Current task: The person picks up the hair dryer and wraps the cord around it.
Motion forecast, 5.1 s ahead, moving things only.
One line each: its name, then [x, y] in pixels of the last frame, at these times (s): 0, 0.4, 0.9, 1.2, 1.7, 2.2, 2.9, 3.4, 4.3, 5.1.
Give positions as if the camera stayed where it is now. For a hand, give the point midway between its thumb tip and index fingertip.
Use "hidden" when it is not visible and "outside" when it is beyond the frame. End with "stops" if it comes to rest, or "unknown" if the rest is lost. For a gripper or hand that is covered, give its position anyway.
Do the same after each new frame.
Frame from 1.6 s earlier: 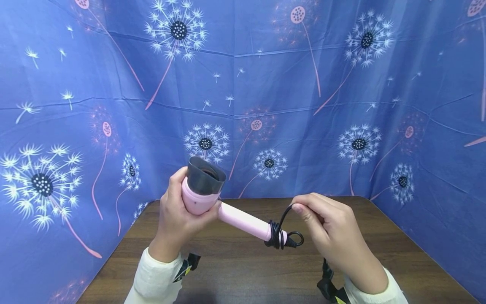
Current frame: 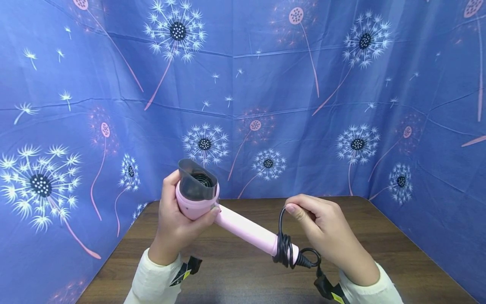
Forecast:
pink hair dryer with black cord: [226, 218] [226, 217] [225, 215] [223, 213] [221, 208] [218, 202] [213, 195] [210, 192] [212, 192] [215, 195]
left hand: [208, 191] [206, 191] [204, 190] [201, 188] [196, 184] [191, 180] [184, 176] [181, 173] [185, 174] [190, 175]
right hand: [292, 211] [289, 212] [287, 213] [286, 214] [282, 217] [285, 220] [275, 225] [282, 235] [282, 236] [284, 228]

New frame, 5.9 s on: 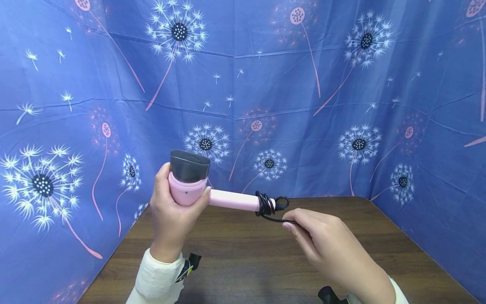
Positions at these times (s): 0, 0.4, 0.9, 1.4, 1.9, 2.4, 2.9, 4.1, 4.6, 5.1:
pink hair dryer with black cord: [220, 198] [224, 202] [226, 206] [227, 209] [227, 213] [227, 214] [226, 215] [222, 205] [219, 202] [217, 199]
left hand: [196, 176] [202, 178] [205, 181] [208, 183] [209, 187] [209, 186] [207, 187] [199, 181] [196, 179] [193, 177]
right hand: [290, 227] [295, 223] [294, 219] [295, 217] [294, 218] [294, 216] [292, 217] [285, 215] [289, 219] [288, 224]

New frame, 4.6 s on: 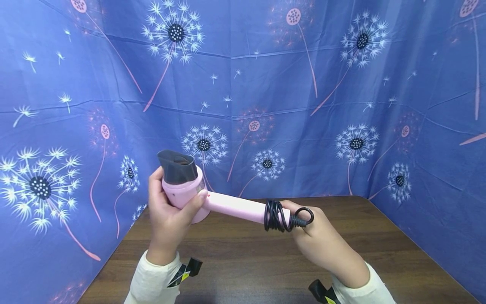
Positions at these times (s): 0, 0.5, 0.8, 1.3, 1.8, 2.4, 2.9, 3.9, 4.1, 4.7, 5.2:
pink hair dryer with black cord: [216, 203] [214, 200] [214, 199] [214, 196] [217, 196] [219, 197] [226, 202] [226, 207] stops
left hand: [193, 180] [190, 178] [190, 177] [189, 176] [193, 177] [196, 177] [203, 181] [205, 184] [206, 184] stops
right hand: [286, 218] [285, 223] [278, 223] [276, 229] [279, 239] [275, 239] [279, 233] [283, 217] [286, 208] [279, 210] [268, 215]

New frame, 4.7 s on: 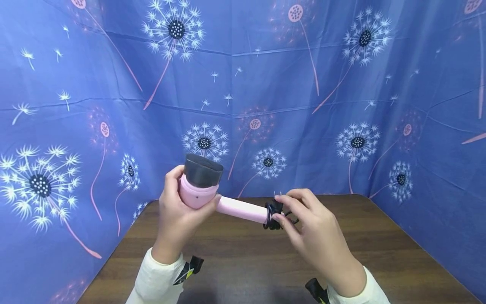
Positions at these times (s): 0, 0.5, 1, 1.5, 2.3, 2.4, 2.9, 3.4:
pink hair dryer with black cord: [227, 206] [228, 208] [231, 215] [267, 201] [336, 208] stops
left hand: [207, 184] [210, 184] [219, 187] [230, 198] [230, 224] [230, 225] [230, 231] [230, 232]
right hand: [281, 209] [269, 215] [264, 238] [295, 228] [356, 230] [356, 230] stops

